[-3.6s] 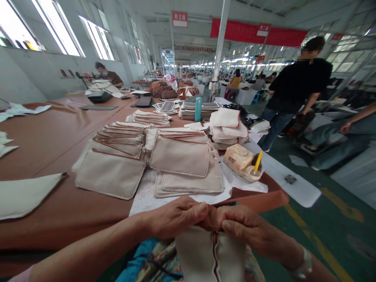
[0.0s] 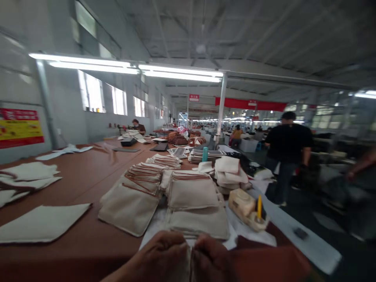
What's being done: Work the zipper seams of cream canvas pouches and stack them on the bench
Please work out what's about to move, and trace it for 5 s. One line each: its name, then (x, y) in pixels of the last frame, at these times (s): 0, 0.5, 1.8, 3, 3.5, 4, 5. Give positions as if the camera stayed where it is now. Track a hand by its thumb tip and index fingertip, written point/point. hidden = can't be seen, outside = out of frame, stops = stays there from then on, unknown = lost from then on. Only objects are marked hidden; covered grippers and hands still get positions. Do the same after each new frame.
cream canvas pouch with brown trim: (189, 265) outside (199, 281) (202, 275) (205, 269) (205, 264) (210, 278)
left hand: (192, 248)/(181, 265) (181, 274)/outside (200, 239)/(193, 255) (207, 235)/(201, 248) (203, 237)/(198, 247) (207, 234)/(200, 247) (197, 245)/(196, 253)
right hand: (195, 253)/(196, 264) outside (198, 243)/(203, 251) (213, 254)/(205, 245) (209, 231)/(217, 252) (209, 226)/(215, 245) (205, 238)/(202, 251)

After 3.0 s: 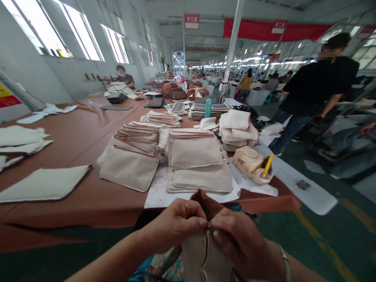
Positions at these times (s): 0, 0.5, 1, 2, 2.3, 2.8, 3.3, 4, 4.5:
cream canvas pouch with brown trim: (204, 252) (211, 260) (212, 256) (215, 264) (218, 263) (216, 270) (214, 265) (200, 263) (192, 247)
left hand: (213, 223)/(203, 231) (208, 232)/(200, 242) (214, 233)/(204, 244) (198, 233)/(197, 241) (196, 235)/(202, 240) (198, 241)/(204, 244) (211, 236)/(195, 242) (209, 230)/(195, 229) (196, 224)/(183, 223)
right hand: (220, 238)/(209, 229) (218, 228)/(228, 248) (218, 221)/(226, 241) (211, 233)/(206, 240) (209, 230)/(206, 243) (215, 241)/(216, 250) (216, 236)/(221, 246) (223, 230)/(218, 234) (210, 234)/(200, 220)

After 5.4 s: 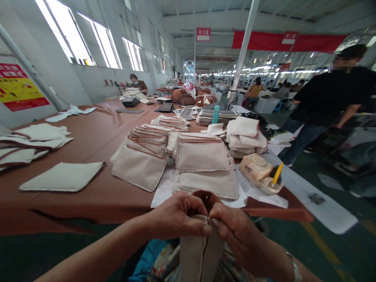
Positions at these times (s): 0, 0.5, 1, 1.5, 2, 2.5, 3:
cream canvas pouch with brown trim: (200, 251) (204, 249) (207, 254) (203, 262) (210, 260) (211, 254) (210, 254)
left hand: (213, 235)/(204, 229) (210, 224)/(205, 229) (207, 230)/(211, 238) (218, 236)/(212, 242) (217, 232)/(209, 239) (214, 229)/(210, 228) (216, 227)/(195, 234)
right hand: (214, 223)/(213, 233) (211, 215)/(215, 227) (215, 224)/(213, 228) (224, 250)/(218, 243) (218, 232)/(230, 247) (217, 223)/(221, 233) (219, 226)/(222, 235)

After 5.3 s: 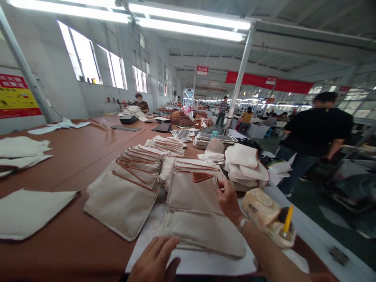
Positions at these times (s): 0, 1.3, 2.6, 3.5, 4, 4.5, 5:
cream canvas pouch with brown trim: (194, 192) outside outside outside outside outside outside
right hand: (215, 185)/(217, 185) (178, 198)/(179, 192) outside outside outside outside outside

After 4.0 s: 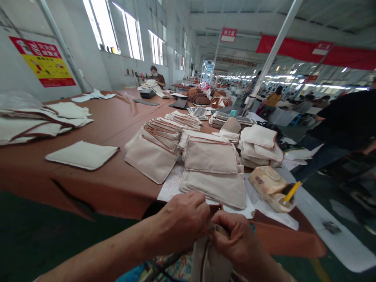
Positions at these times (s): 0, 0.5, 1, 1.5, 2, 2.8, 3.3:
cream canvas pouch with brown trim: (211, 257) (213, 252) (212, 252) (210, 255) (214, 261) (218, 259) (222, 261)
left hand: (203, 212)/(202, 220) (216, 241)/(207, 224) (214, 226)/(208, 231) (213, 228)/(210, 234) (224, 235)/(214, 241) (231, 242)/(215, 240) (234, 237)/(216, 242)
right hand: (208, 240)/(210, 247) (214, 226)/(216, 229) (215, 221)/(220, 229) (223, 227)/(217, 230) (233, 235)/(224, 231) (228, 230)/(231, 246) (234, 233)/(236, 248)

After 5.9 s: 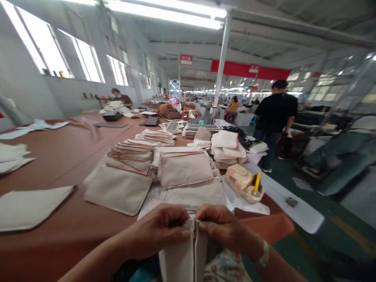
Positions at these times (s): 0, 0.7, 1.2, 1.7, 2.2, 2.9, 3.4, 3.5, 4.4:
cream canvas pouch with brown trim: (185, 257) (192, 264) (194, 272) (195, 269) (194, 271) outside outside outside (197, 272)
left hand: (190, 240)/(185, 241) (195, 235)/(191, 243) (203, 239)/(193, 244) (193, 236)/(196, 243) (202, 241)/(188, 245) (193, 255)/(192, 257) (199, 249)/(188, 265) (198, 248)/(188, 264) (188, 230)/(190, 245)
right hand: (197, 232)/(196, 233) (199, 225)/(199, 236) (198, 236)/(202, 242) (200, 232)/(202, 240) (195, 234)/(198, 237) (204, 257)/(195, 262) (213, 233)/(206, 246) (207, 236)/(207, 258) (205, 238)/(212, 251)

